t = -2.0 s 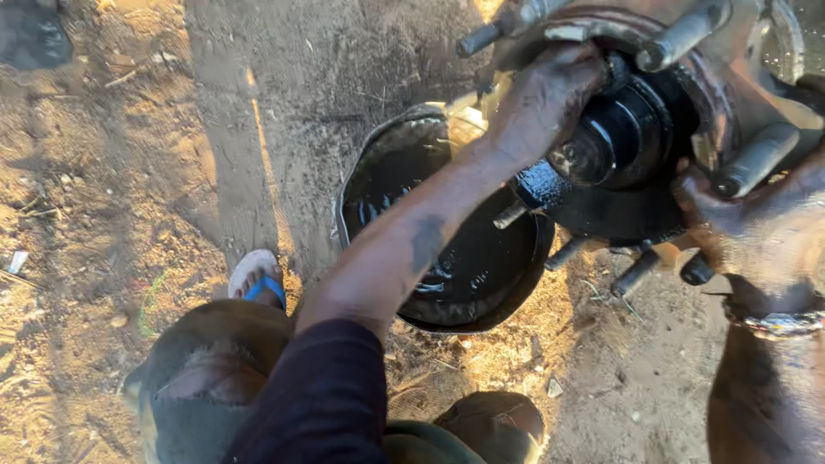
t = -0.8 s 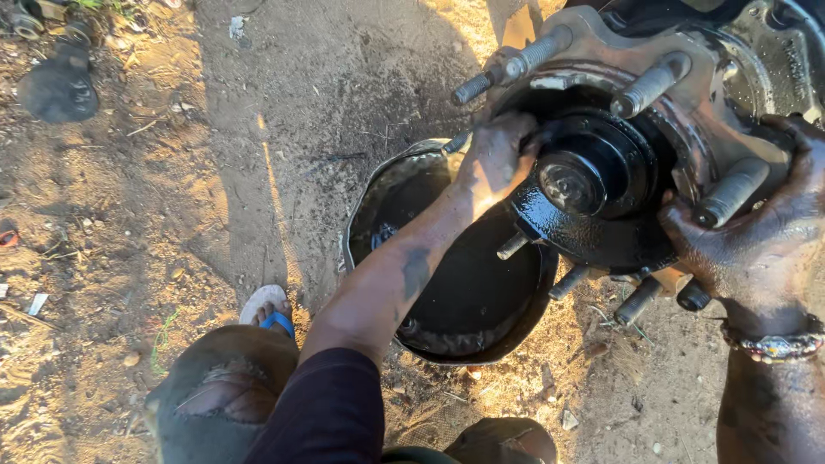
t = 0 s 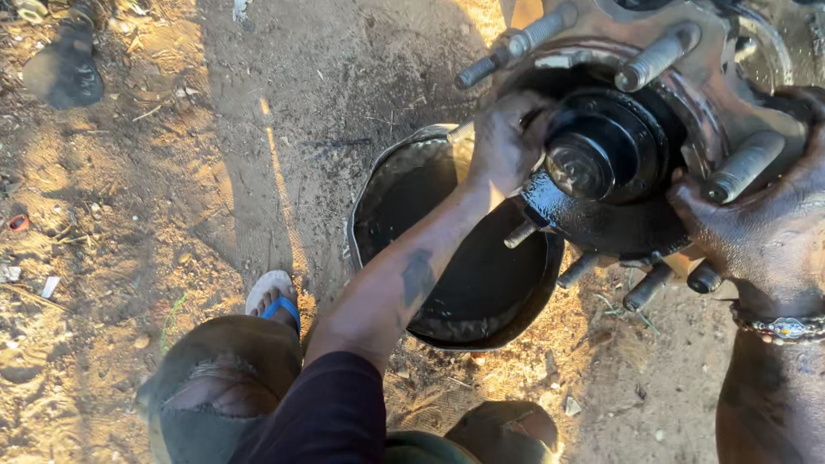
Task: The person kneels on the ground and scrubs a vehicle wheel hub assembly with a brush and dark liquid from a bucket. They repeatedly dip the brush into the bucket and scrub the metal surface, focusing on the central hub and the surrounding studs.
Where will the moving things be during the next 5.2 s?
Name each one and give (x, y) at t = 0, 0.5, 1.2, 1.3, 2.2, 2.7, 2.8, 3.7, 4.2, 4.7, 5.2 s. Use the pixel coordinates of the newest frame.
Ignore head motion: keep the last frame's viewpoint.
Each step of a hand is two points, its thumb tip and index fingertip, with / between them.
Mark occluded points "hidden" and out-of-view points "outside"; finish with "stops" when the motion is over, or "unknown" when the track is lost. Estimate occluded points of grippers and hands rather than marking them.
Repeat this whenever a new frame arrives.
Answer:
studded metal wheel hub: (627, 134) (627, 134) (612, 141) (615, 142) (605, 131) (602, 131) (596, 128) (594, 109) (591, 128) (581, 141) (599, 121)
dark oily rag: (536, 119) (557, 116) (607, 129) (600, 122) (581, 102) (611, 137) (598, 120) (555, 82) (557, 117) (555, 103) (552, 113)
left hand: (547, 124)/(553, 123) (566, 125)/(566, 122) (579, 146)/(604, 129) (589, 138)/(607, 119) (586, 113)/(590, 103) (593, 160)/(609, 148) (581, 130)/(597, 114) (565, 71)/(555, 62) (597, 162)/(615, 147) (586, 158)/(590, 137) (585, 184)/(603, 172)
right hand: (680, 184)/(751, 132) (687, 185)/(747, 143) (657, 172)/(748, 104) (662, 170)/(755, 105) (657, 155)/(744, 89) (649, 143)/(748, 61) (651, 136)/(750, 54) (711, 141)/(782, 83) (741, 117)/(768, 64) (652, 195)/(761, 131) (789, 128)/(788, 60)

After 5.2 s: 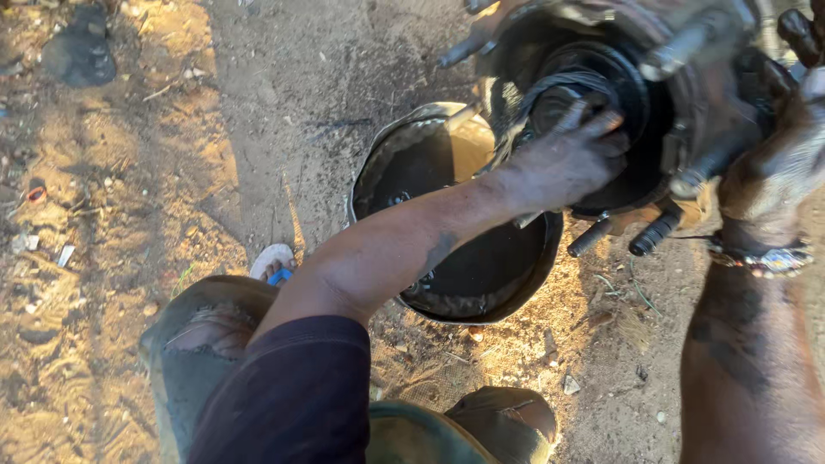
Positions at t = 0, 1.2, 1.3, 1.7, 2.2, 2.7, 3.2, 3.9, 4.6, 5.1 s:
studded metal wheel hub: (603, 95) (570, 92) (569, 96) (590, 108) (594, 104) (585, 107) (595, 109) (584, 104) stops
dark oily rag: (557, 93) (564, 96) (559, 92) (575, 99) (563, 110) (592, 101) (523, 154) (501, 94) (503, 144) (531, 131)
left hand: (591, 165)/(610, 152) (579, 107)/(576, 97) (567, 96)/(561, 85) (583, 122)/(585, 103) (584, 177)/(604, 166) (572, 143)/(595, 130) (541, 167)/(547, 157) (601, 135)/(601, 106) (558, 156)/(553, 142) (553, 136)/(548, 125)
right hand: (799, 91)/(798, 23) (753, 95)/(783, 50) (748, 88)/(780, 42) (716, 126)/(748, 74) (760, 69)/(751, 32) (748, 82)/(727, 64) (761, 89)/(716, 110) (728, 97)/(727, 75) (712, 61)/(725, 44) (706, 77)/(730, 52)

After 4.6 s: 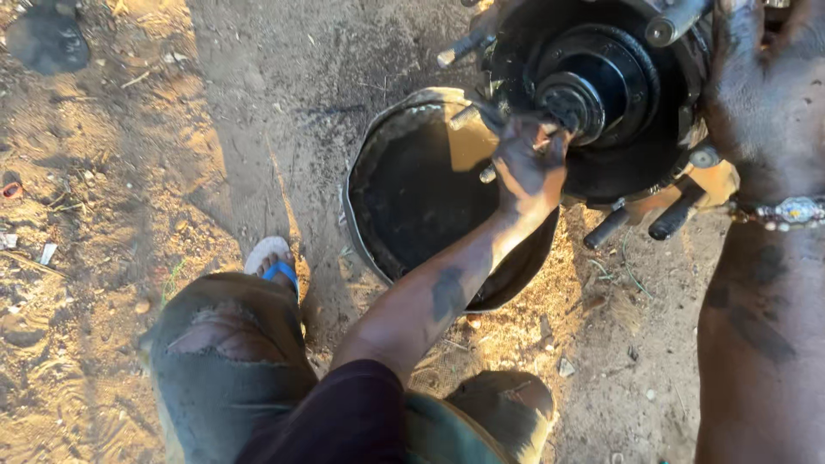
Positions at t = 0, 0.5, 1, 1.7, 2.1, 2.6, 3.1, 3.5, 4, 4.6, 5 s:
studded metal wheel hub: (601, 80) (596, 74) (593, 79) (596, 109) (594, 99) (599, 96) (593, 84) (594, 87) (605, 95) (602, 96) (583, 83)
dark oily rag: (505, 119) (536, 105) (528, 107) (515, 130) (526, 119) (525, 124) (563, 102) (538, 134) (566, 125) (549, 156) (500, 138)
left hand: (563, 132)/(559, 117) (559, 111)/(554, 98) (548, 115)/(554, 107) (535, 126)/(538, 123) (527, 130)/(537, 118) (547, 129)/(554, 121) (557, 127)/(568, 116) (546, 145)/(557, 140) (558, 145)/(576, 135) (577, 147)/(580, 136) (541, 147)/(552, 137)
right hand: (743, 28)/(756, 9) (731, 47)/(757, 19) (733, 45)/(758, 19) (742, 56)/(724, 78) (729, 64)/(739, 49) (715, 68)/(727, 62) (716, 73)/(715, 84) (734, 69)/(716, 81) (735, 81)/(735, 75) (733, 76)/(733, 75) (732, 72)/(731, 78)

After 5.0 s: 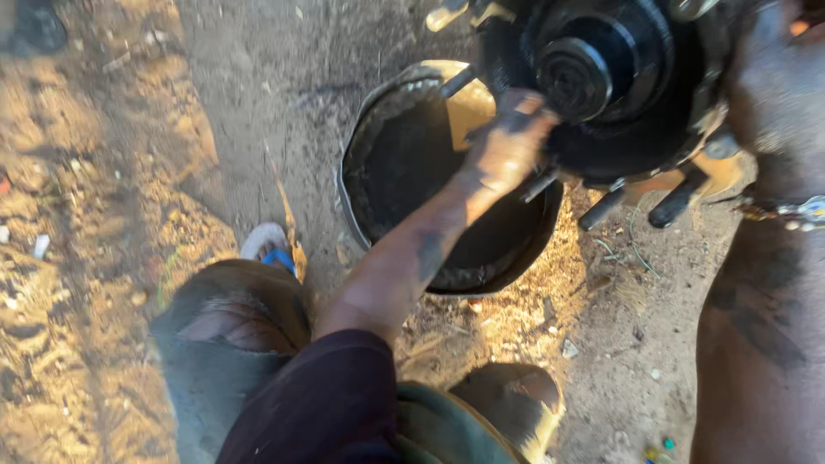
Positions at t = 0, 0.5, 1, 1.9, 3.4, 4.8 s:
studded metal wheel hub: (603, 57) (600, 50) (631, 40) (630, 46) (617, 48) (617, 48)
dark oily rag: (513, 119) (567, 27) (551, 10) (558, 41) (516, 137) (595, 65)
left hand: (557, 127)/(569, 116) (582, 74)/(587, 48) (580, 79)/(587, 54) (591, 140)/(608, 122) (481, 119)/(479, 90) (603, 105)/(602, 31)
right hand: (770, 41)/(768, 47) (729, 46)/(727, 42) (691, 82)/(723, 70) (776, 50)/(766, 30) (546, 142)/(544, 129) (654, 210)/(708, 182)

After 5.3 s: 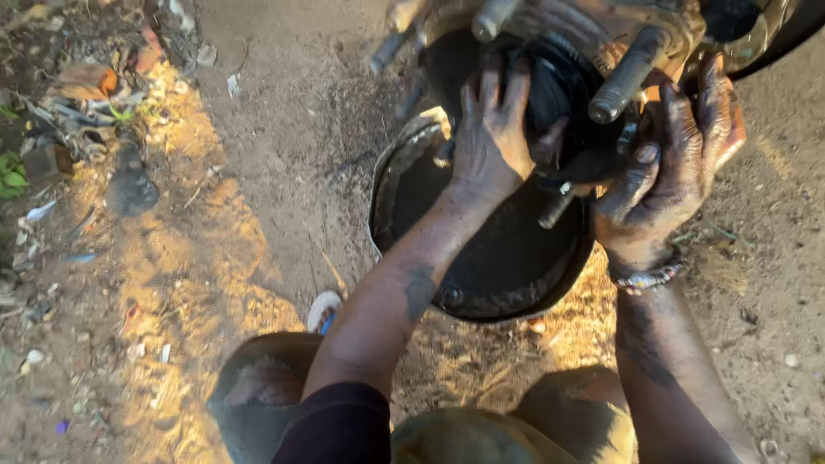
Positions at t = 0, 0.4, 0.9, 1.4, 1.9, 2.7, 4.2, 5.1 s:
studded metal wheel hub: (548, 71) (521, 70) (538, 72) (529, 68) (519, 63) (522, 42) (526, 77) (525, 83)
dark oily rag: (541, 88) (526, 71) (535, 76) (525, 67) (527, 62) (535, 46) (515, 64) (507, 48)
left hand: (557, 122)/(521, 50) (566, 102)/(504, 41) (564, 97)/(502, 43) (555, 85)/(482, 41) (563, 87)/(484, 47) (564, 88)/(485, 28) (551, 65)/(477, 54) (548, 88)/(549, 63)
right hand: (648, 142)/(669, 78) (580, 61)/outside (640, 178)/(716, 129) unknown

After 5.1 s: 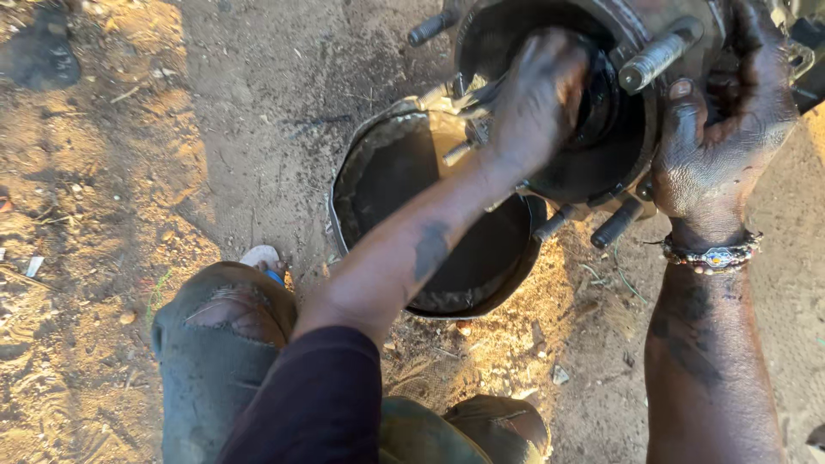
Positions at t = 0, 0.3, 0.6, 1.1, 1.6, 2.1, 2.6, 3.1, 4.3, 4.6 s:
studded metal wheel hub: (574, 85) (573, 87) (580, 85) (582, 77) (576, 62) (580, 76) (570, 79) (582, 66) (575, 83) (580, 89)
dark oily rag: (552, 58) (560, 72) (506, 76) (507, 93) (518, 46) (550, 47) (510, 96) (554, 48) (507, 101) (486, 84)
left hand: (573, 104)/(582, 82) (568, 86)/(576, 64) (572, 94)/(588, 62) (577, 111)/(601, 86) (550, 79)/(572, 52) (571, 89)/(583, 65) (574, 96)/(589, 82) (567, 75)/(577, 56) (581, 89)/(603, 59) (573, 77)/(583, 50)
right hand: (685, 85)/(739, 22) (684, 73)/(725, 7) (705, 51)/(740, 5) (744, 72)/(781, 15) (747, 45)/(739, 20) (707, 100)/(740, 44) (726, 22)/outside (718, 98)/(763, 50) (718, 15)/outside (722, 1)/outside

